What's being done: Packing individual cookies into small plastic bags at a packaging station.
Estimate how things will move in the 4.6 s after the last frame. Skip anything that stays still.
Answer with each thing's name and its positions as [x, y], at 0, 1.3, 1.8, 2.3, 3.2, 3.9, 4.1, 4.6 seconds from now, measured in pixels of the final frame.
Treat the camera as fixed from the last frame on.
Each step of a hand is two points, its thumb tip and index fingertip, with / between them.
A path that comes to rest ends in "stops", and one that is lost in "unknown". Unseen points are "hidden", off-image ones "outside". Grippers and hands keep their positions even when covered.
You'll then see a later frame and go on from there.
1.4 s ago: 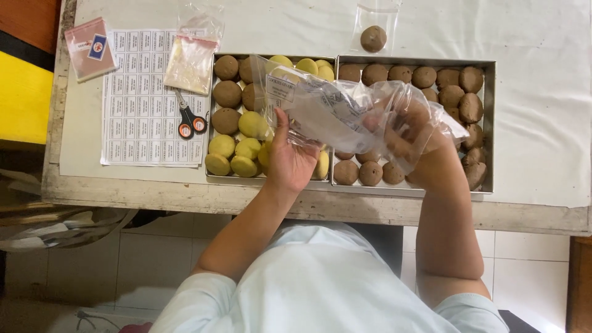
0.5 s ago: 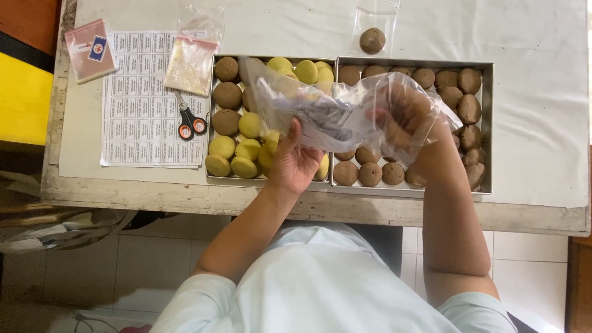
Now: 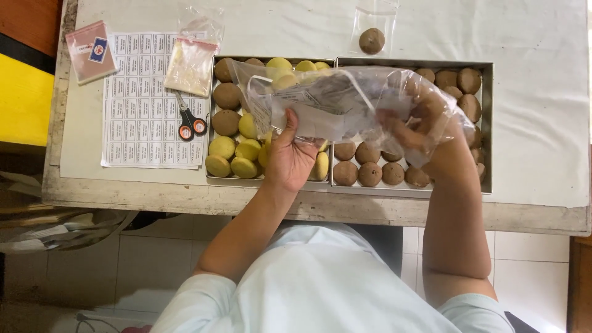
large clear plastic bag of paper labels: [342, 107] [359, 111] [350, 120] [346, 117] [371, 96] [374, 97] [375, 98] [365, 99]
bunch of white paper labels: hidden hidden hidden [376, 123] [429, 92] [435, 86] [435, 86] [413, 90]
left hand: [287, 107]/[295, 98] [305, 124]/[316, 111] [316, 124]/[303, 105] [305, 120]/[296, 105] [297, 116]/[300, 89] [299, 119]/[307, 93] [299, 120]/[304, 91] [322, 135]/[302, 96]
right hand: [380, 118]/[384, 98] [399, 119]/[389, 106] [390, 126]/[390, 130] [383, 138]/[385, 112] [433, 107]/[418, 30] [435, 87]/[442, 62] [423, 95]/[445, 80] [421, 102]/[421, 86]

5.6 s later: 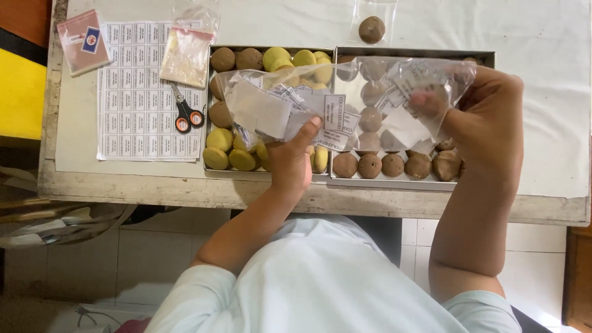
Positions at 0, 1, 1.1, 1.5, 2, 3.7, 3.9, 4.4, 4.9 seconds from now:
large clear plastic bag of paper labels: [333, 106] [315, 91] [315, 90] [219, 65] [20, 55] [71, 94] stops
bunch of white paper labels: [407, 88] [402, 85] [406, 80] [477, 70] [465, 95] [508, 21] [551, 98] [505, 130] [502, 138]
left hand: [315, 123]/[289, 101] [301, 111]/[282, 95] [294, 108]/[281, 93] [173, 87]/[185, 63] [24, 75]/[18, 64] [390, 243]/[406, 246] [342, 202]/[341, 203] [290, 162]/[293, 166] [281, 140]/[288, 138]
right hand: [406, 97]/[417, 79] [386, 104]/[397, 83] [390, 98]/[402, 77] [461, 83]/[473, 62] [455, 107]/[463, 89] [512, 7]/outside [534, 100]/[558, 87] [493, 134]/[506, 131] [433, 32]/[435, 26]

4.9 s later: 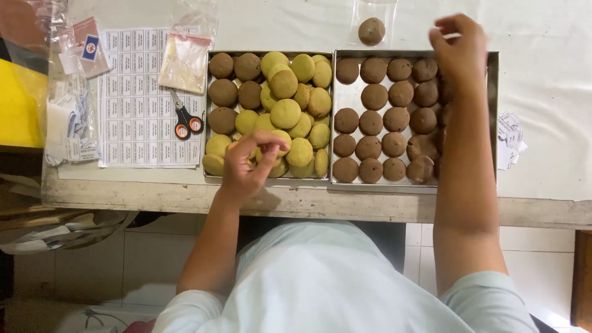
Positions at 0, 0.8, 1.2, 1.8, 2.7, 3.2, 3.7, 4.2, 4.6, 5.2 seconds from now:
small clear bag with a brown cookie: [372, 29] [379, 20] [351, 166] [319, 170] [319, 172] [319, 172] [321, 172] [324, 171] [342, 168] [346, 170]
single white printed label: hidden hidden hidden hidden [516, 138] [519, 139] [518, 144] [538, 133] [442, 105] [359, 158]
left hand: [278, 147]/[286, 146] [322, 149]/[319, 122] [342, 166]/[351, 151] [308, 176]/[318, 156] [309, 178]/[319, 158] [309, 178]/[319, 159] [309, 178]/[319, 159] [314, 177]/[325, 159] [331, 174]/[340, 155] [337, 177]/[340, 153]
right hand: [435, 32]/[438, 25] [416, 3]/[417, 5] [386, 144]/[387, 138] [500, 141]/[518, 141] [528, 136]/[528, 136] [536, 135]/[533, 127] [530, 137]/[529, 129] [559, 128]/[559, 122] [445, 113]/[457, 94] [367, 154]/[361, 137]

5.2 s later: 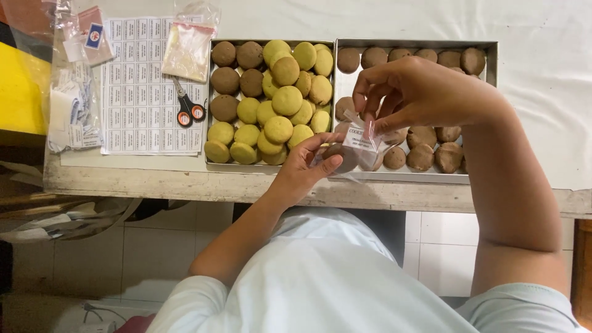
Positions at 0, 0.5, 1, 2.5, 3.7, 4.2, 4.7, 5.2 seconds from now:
small clear bag with a brown cookie: [349, 153] [349, 155] [349, 156] [352, 149] [352, 150] [346, 136] [343, 126] [343, 123]
single white printed label: [362, 138] [348, 147] [351, 155] [350, 159] [345, 165] [348, 151] [342, 143] [340, 142]
left hand: [340, 159]/[342, 137] [340, 157]/[347, 136] [337, 152]/[349, 138] [345, 156]/[353, 130] [347, 170]/[349, 124] [337, 145]/[341, 115] [329, 138]/[340, 111] [325, 133]/[342, 111]
right hand: [370, 133]/[364, 117] [365, 149]/[357, 128] [359, 153]/[347, 130] [366, 173]/[360, 148] [364, 170]/[355, 160] [360, 142]/[372, 121] [369, 128]/[375, 122] [359, 134]/[369, 122]

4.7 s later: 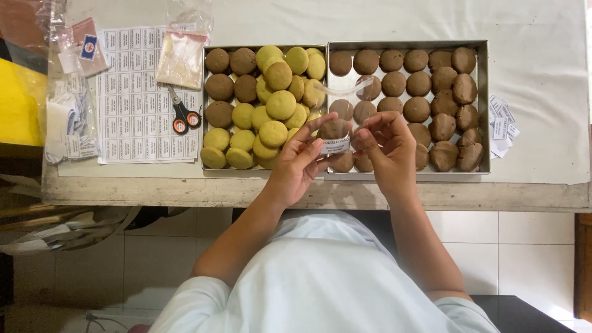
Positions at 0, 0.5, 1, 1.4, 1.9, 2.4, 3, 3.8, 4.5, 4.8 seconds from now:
small clear bag with a brown cookie: [337, 128] [337, 125] [342, 129] [341, 130] [341, 130] [342, 130] [344, 128] [346, 135] [350, 132] [349, 130]
left hand: [323, 140]/[333, 114] [319, 135]/[335, 113] [327, 142]/[332, 116] [326, 139]/[333, 119] [333, 145]/[333, 116] [333, 140]/[337, 117] [332, 140]/[336, 119] [323, 129]/[333, 117] stops
right hand: [362, 130]/[368, 123] [353, 135]/[363, 123] [364, 128]/[364, 129] [366, 127]/[364, 130] [356, 134]/[364, 129] [352, 136]/[358, 132] [364, 129]/[364, 124] [369, 120]/[368, 124] [375, 120]/[374, 127] [378, 124]/[374, 128]

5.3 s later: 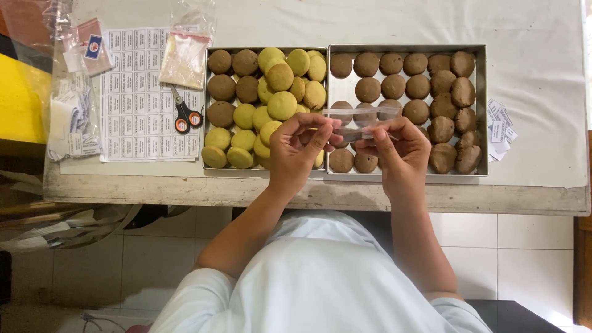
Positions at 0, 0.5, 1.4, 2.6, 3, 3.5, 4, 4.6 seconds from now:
left hand: [330, 129]/[332, 120] [330, 129]/[334, 123] [324, 121]/[329, 116] [335, 142]/[332, 112] [330, 127]/[330, 124] [329, 120]/[331, 119] [342, 139]/[337, 109] [346, 142]/[346, 121]
right hand: [379, 129]/[375, 132] [381, 130]/[377, 132] [380, 115]/[381, 116] [349, 145]/[361, 121] [354, 142]/[368, 124] [362, 124]/[375, 116] [356, 136]/[371, 109] [368, 125]/[368, 122]

